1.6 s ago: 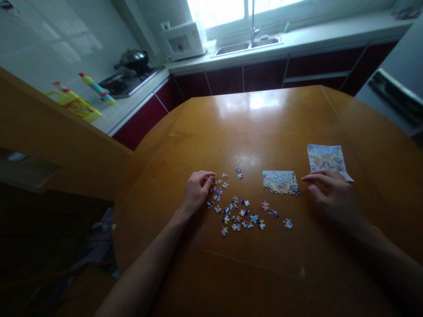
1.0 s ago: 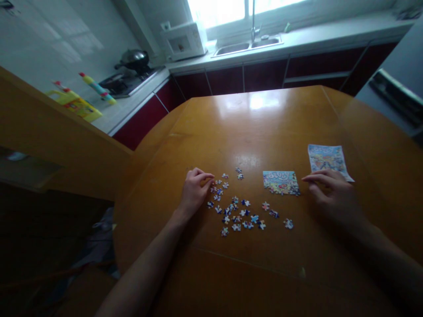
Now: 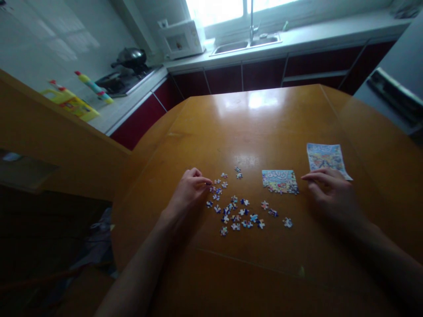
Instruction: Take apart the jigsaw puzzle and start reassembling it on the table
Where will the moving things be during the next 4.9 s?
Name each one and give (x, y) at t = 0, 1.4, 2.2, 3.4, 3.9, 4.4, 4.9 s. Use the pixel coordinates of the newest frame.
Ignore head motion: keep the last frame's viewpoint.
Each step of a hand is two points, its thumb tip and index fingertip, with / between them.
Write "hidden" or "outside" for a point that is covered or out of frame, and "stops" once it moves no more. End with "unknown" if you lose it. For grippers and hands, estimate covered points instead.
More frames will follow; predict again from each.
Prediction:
left hand: (210, 185)/(212, 185) (218, 190)/(219, 188) (220, 223)/(222, 222) (211, 189)/(212, 189) (207, 184)/(208, 185) (206, 184)/(207, 185) (212, 182)/(214, 180)
right hand: (308, 182)/(303, 182) (295, 206)/(287, 207) (291, 229)/(287, 225) (347, 174)/(336, 183) (340, 177)/(330, 187) (339, 176)/(331, 187) (335, 178)/(327, 188)

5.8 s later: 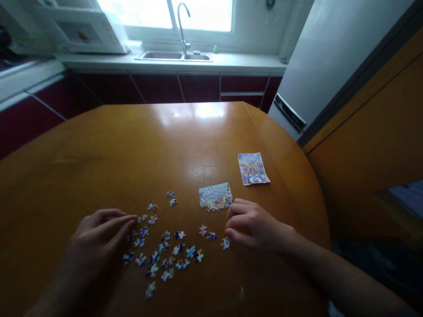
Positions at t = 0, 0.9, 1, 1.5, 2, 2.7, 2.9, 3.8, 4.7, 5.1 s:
left hand: (133, 223)/(137, 224) (129, 227)/(129, 225) (130, 227)/(130, 226) (132, 226)/(132, 227) (121, 226)/(132, 222) (117, 233)/(136, 231) (116, 237)/(130, 237) (141, 246)/(141, 250) (151, 252)/(153, 253) (152, 262)/(167, 263)
right hand: (227, 235)/(233, 238) (237, 208)/(232, 203) (236, 209)/(232, 204) (237, 208)/(232, 205) stops

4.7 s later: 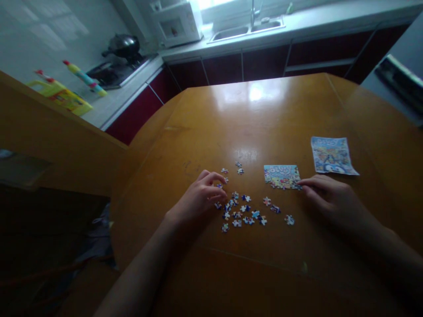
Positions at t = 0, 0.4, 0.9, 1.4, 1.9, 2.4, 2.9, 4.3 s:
left hand: (225, 199)/(226, 200) (226, 206)/(237, 210) (228, 210)/(230, 207) (227, 197)/(228, 197) (226, 193)/(230, 193) stops
right hand: (304, 189)/(299, 187) (304, 189)/(299, 187) (304, 189)/(298, 187) (303, 193)/(296, 190) (300, 197)/(293, 198) (292, 222)/(294, 219) (296, 220)/(299, 220) (305, 221)/(303, 224)

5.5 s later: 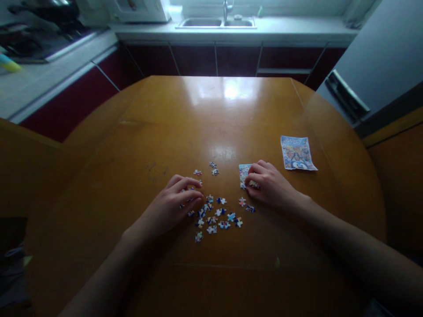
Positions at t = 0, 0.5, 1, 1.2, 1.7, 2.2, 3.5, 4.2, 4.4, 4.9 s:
pale blue jigsaw piece: (243, 185) (243, 185) (252, 192) (258, 203) stops
left hand: (199, 200)/(203, 199) (199, 200)/(203, 200) (199, 200)/(203, 199) (198, 200)/(203, 199) (196, 195)/(202, 195) (183, 180)/(184, 179) unknown
right hand: (248, 185)/(248, 187) (249, 185)/(248, 187) (258, 193)/(259, 195) (263, 203)/(266, 206) (268, 200)/(269, 205) (276, 169)/(275, 173) (265, 183)/(268, 189) (267, 196)/(268, 200) (265, 202)/(267, 205) (263, 189)/(266, 196)

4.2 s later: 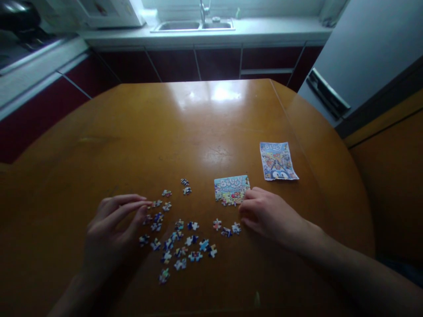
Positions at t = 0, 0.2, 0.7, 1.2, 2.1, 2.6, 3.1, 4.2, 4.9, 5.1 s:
blue and white jigsaw piece: (187, 190) (187, 190) (187, 190) (187, 190) (187, 190) (194, 202) (199, 203) (220, 205) (222, 204) (223, 198)
left hand: (147, 209)/(149, 206) (146, 210)/(149, 206) (145, 208)/(147, 205) (142, 204)/(147, 200) (165, 211)/(174, 199) (186, 213)/(194, 205) (201, 207)/(202, 201) (220, 209)/(223, 210) (220, 203)/(224, 196) (220, 197)/(222, 191)
right hand: (245, 217)/(246, 222) (244, 225)/(246, 229) (239, 211)/(244, 218) (244, 196)/(247, 205) (245, 194)/(247, 202) (246, 194)/(247, 201) (248, 191)/(248, 198) (245, 191)/(245, 198) (248, 195)/(241, 190) (246, 190)/(241, 186)

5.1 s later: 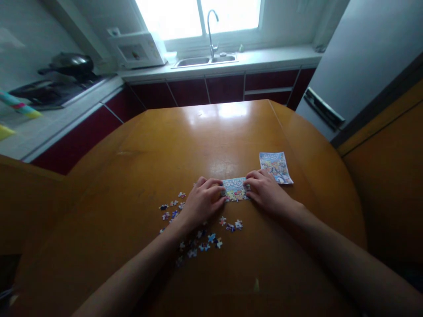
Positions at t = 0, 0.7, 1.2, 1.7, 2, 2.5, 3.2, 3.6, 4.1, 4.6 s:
pinkish multicolored jigsaw piece: (174, 203) (174, 203) (174, 203) (174, 203) (174, 203) (174, 203) (174, 203) (174, 206) (211, 204) (243, 202)
left hand: (225, 198)/(226, 193) (216, 184)/(218, 181) (178, 205)/(180, 201) (180, 214)/(184, 212) (174, 215)/(178, 212) (159, 209)/(161, 208) (166, 205)/(166, 202) (174, 207)/(173, 207) (214, 206)/(211, 203) (244, 204)/(239, 204)
right hand: (247, 192)/(243, 189) (250, 177)/(244, 177) (258, 176)/(254, 176) (240, 206)/(236, 208) (236, 219)/(236, 221) (245, 198)/(246, 201) (247, 195)/(248, 198) (246, 196)/(247, 199) (232, 221)/(229, 216) (248, 207)/(243, 208)

